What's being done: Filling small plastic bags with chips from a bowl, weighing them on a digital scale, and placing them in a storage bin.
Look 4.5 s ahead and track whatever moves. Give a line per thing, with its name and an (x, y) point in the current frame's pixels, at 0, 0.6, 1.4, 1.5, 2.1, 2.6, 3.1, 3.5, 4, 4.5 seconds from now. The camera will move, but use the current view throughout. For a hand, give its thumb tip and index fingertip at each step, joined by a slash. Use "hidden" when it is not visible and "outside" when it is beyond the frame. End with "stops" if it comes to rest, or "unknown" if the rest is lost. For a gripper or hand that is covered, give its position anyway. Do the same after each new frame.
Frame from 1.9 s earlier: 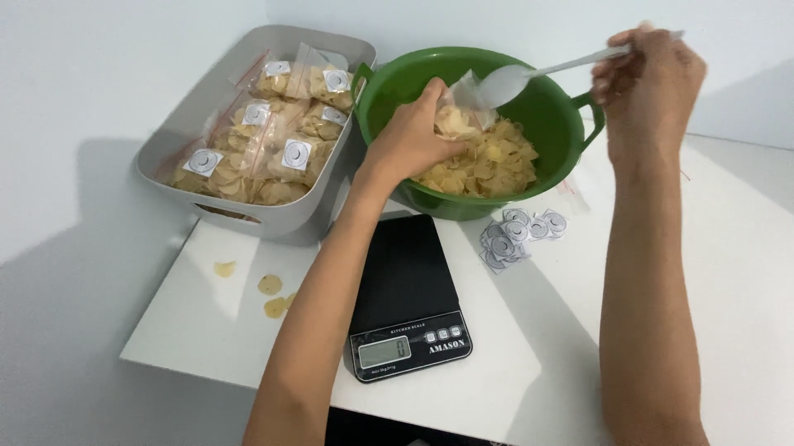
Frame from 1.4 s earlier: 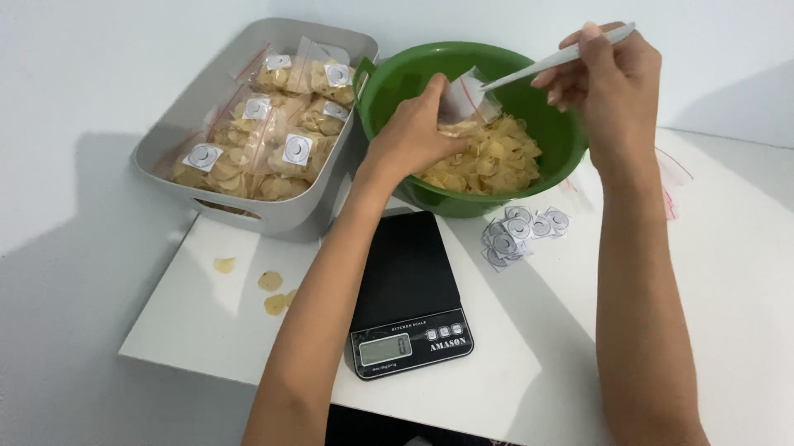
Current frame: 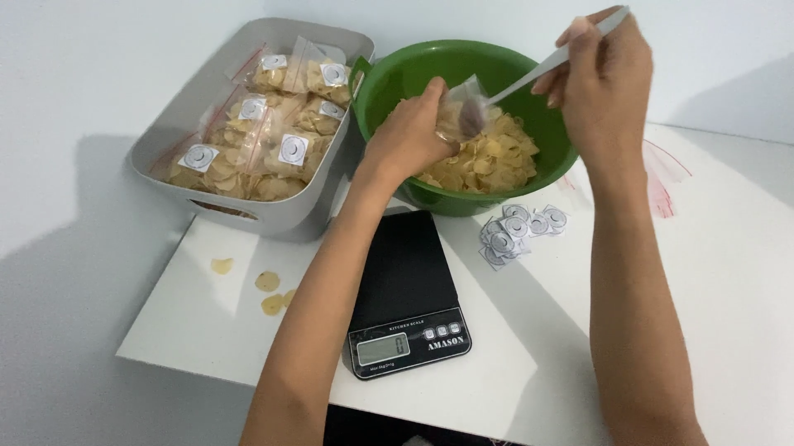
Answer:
small clear zip bag of chips: (458, 111) (458, 113) (457, 109) (458, 111) (456, 116) (460, 124) (459, 120) (433, 59) (433, 41) (472, 64)
metal spoon: (541, 69) (554, 61) (541, 66) (545, 68) (536, 73) (536, 77) (566, 63) (526, 105) (483, 169) (484, 187)
left hand: (457, 153)/(448, 101) (451, 152)/(444, 117) (452, 148)/(440, 118) (458, 151)/(443, 118) (457, 148)/(444, 116) (447, 153)/(442, 111) (453, 150)/(440, 112) (436, 113)/(399, 26) (448, 57)/(418, 3) (494, 105)/(474, 34)
right hand: (589, 29)/(569, 44) (606, 24)/(591, 38) (591, 45)/(575, 47) (596, 46)/(580, 50) (575, 25)/(563, 48) (566, 39)/(557, 56) (614, 21)/(603, 39) (527, 74)/(551, 107) (493, 189)/(501, 189) (580, 35)/(540, 39)

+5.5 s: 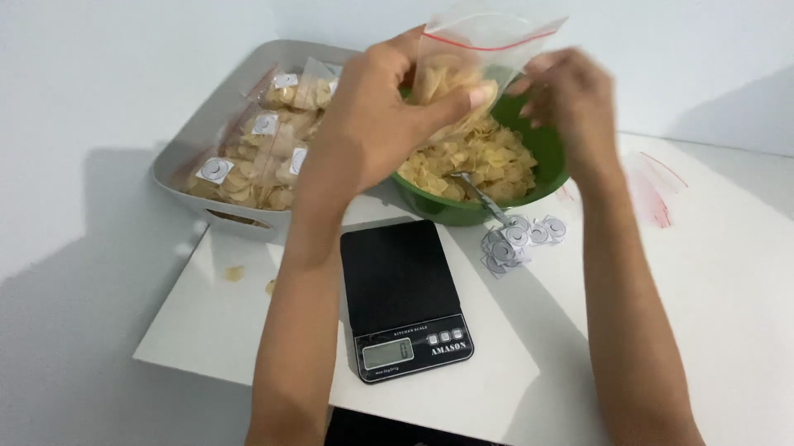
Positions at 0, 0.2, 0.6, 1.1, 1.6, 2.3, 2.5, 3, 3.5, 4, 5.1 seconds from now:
small clear zip bag of chips: (465, 74) (460, 100) (382, 245) (396, 267) (397, 271) (393, 270) (393, 270) (393, 270) (396, 270) (419, 269) (479, 98)
left hand: (482, 96)/(462, 82) (479, 118)/(429, 126) (401, 249)/(384, 219) (401, 253)/(356, 221) (392, 250)/(350, 208) (329, 228)/(318, 218) (330, 234)/(322, 217) (346, 231)/(347, 223) (367, 223)/(373, 227) (407, 253)/(419, 260) (511, 148)/(452, 18)
right hand: (533, 68)/(533, 69) (472, 136)/(468, 133) (471, 148)/(468, 149) (464, 151)/(466, 143) (465, 154)/(465, 144) (457, 154)/(463, 146) (458, 155)/(465, 147) (459, 157)/(463, 149) (460, 158)/(462, 151) (462, 154)/(461, 157) (498, 78)/(500, 112)

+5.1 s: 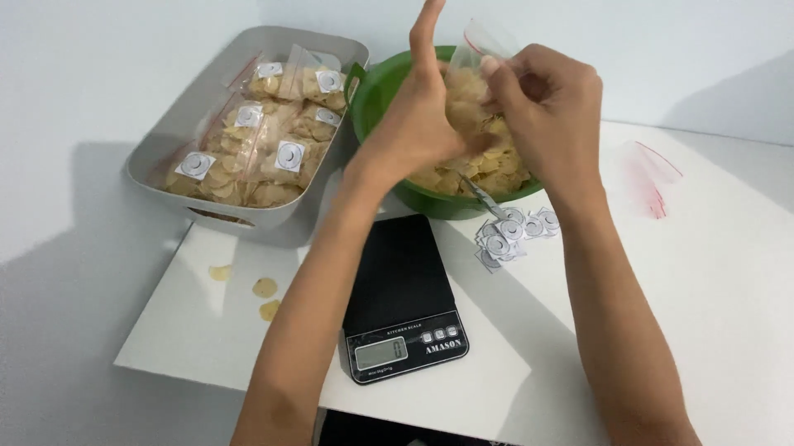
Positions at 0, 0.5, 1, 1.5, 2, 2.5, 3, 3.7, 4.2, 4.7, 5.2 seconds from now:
small clear zip bag of chips: (471, 84) (427, 72) (418, 85) (411, 86) (411, 89) (400, 82) (387, 78) (396, 77) (442, 84) (439, 83) (421, 53)
metal spoon: (479, 193) (479, 193) (492, 154) (462, 126) (465, 136) (476, 129) (481, 123) (507, 87) (573, 38) (569, 29) (493, 136)
left hand: (505, 137)/outside (439, 109)/(390, 27) (436, 61)/(423, 53) (430, 54)/(410, 40) (430, 57)/(407, 42) (411, 46)/(382, 41) (389, 38)/(369, 35) (425, 48)/(379, 28) (474, 98)/(429, 53) (469, 93)/(423, 54) (434, 85)/(384, 24)
right hand: (491, 62)/(494, 99) (464, 172)/(491, 166) (512, 159)/(487, 156) (466, 106)/(453, 128) (471, 108)/(456, 144) (490, 91)/(471, 127) (496, 87)/(474, 119) (554, 58)/(516, 78) (621, 8)/(573, 36) (615, 18)/(581, 25) (498, 161)/(485, 151)

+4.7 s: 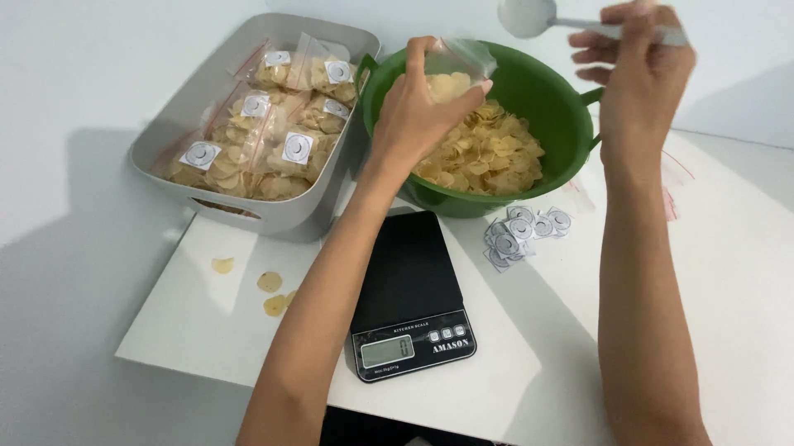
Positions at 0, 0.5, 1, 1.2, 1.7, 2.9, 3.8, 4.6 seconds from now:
small clear zip bag of chips: (454, 79) (436, 47) (555, 40) (457, 139) (387, 245) (396, 270) stops
metal spoon: (593, 26) (509, 135) (506, 180) stops
left hand: (485, 90)/(437, 49) (448, 81)/(398, 16) (581, 84)/(494, 14) (502, 208)/(429, 116) (411, 255)/(364, 217) (350, 231)/(322, 222) (359, 228)/(348, 220) (358, 210)/(360, 205)
right hand: (641, 15)/(605, 22) (512, 161)/(498, 150) (514, 162)/(501, 121) (485, 143)/(489, 135) (482, 134)/(485, 137) (473, 149)/(481, 144) (471, 147)/(479, 141) (483, 133)/(482, 132)

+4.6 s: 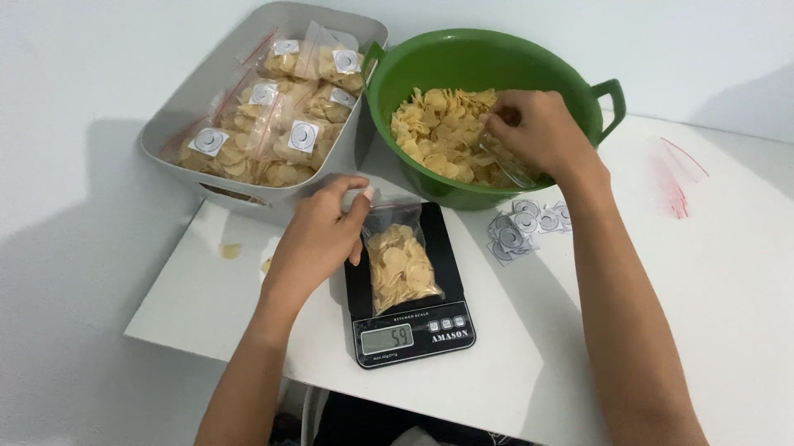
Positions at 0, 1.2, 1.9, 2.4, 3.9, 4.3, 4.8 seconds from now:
small clear zip bag of chips: (398, 256) (441, 161) (492, 89) (508, 65) (473, 84) stops
metal spoon: (509, 167) (509, 167) (509, 167) (509, 167) (599, 33) (542, 52) (554, 54)
left hand: (363, 196)/(366, 192) (443, 72)/(438, 101) (502, 39)/(507, 25) (506, 108)/outside (471, 129)/(460, 99) (473, 121)/(452, 98) (471, 129)/(450, 91)
right hand: (491, 123)/(491, 123) (493, 125)/(496, 131) (485, 92)/(531, 23) (506, 61)/(556, 17) (661, 17)/(637, 27) (590, 48)/(572, 53) (603, 46)/(582, 48)

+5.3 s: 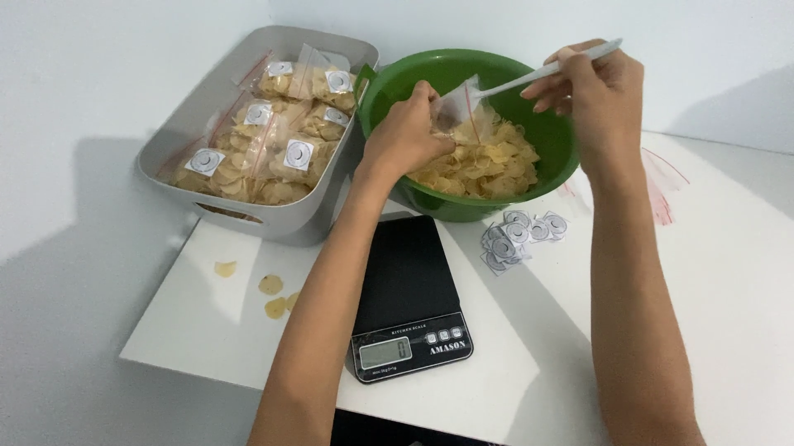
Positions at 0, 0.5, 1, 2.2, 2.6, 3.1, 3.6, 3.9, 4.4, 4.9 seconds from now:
small clear zip bag of chips: (460, 114) (460, 121) (459, 125) (461, 128) (461, 125) (416, 66) (441, 67) (458, 74) (485, 97) (485, 111)
metal spoon: (527, 78) (549, 75) (531, 87) (556, 84) (568, 69) (518, 111) (485, 175) (487, 185) stops
left hand: (450, 149)/(436, 112) (453, 153)/(440, 126) (456, 146)/(441, 136) (454, 151)/(444, 136) (460, 151)/(444, 135) (436, 93)/(397, 39) (463, 95)/(433, 42) (486, 118)/(458, 60) (505, 143)/(491, 78) (513, 122)/(513, 108)
right hand: (565, 58)/(549, 69) (581, 50)/(569, 71) (552, 61)/(545, 74) (595, 62)/(578, 72) (608, 51)/(587, 59) (513, 84)/(511, 96) (475, 204)/(483, 215) (540, 94)/(524, 81) (558, 52)/(564, 67) (513, 72)/(516, 84)

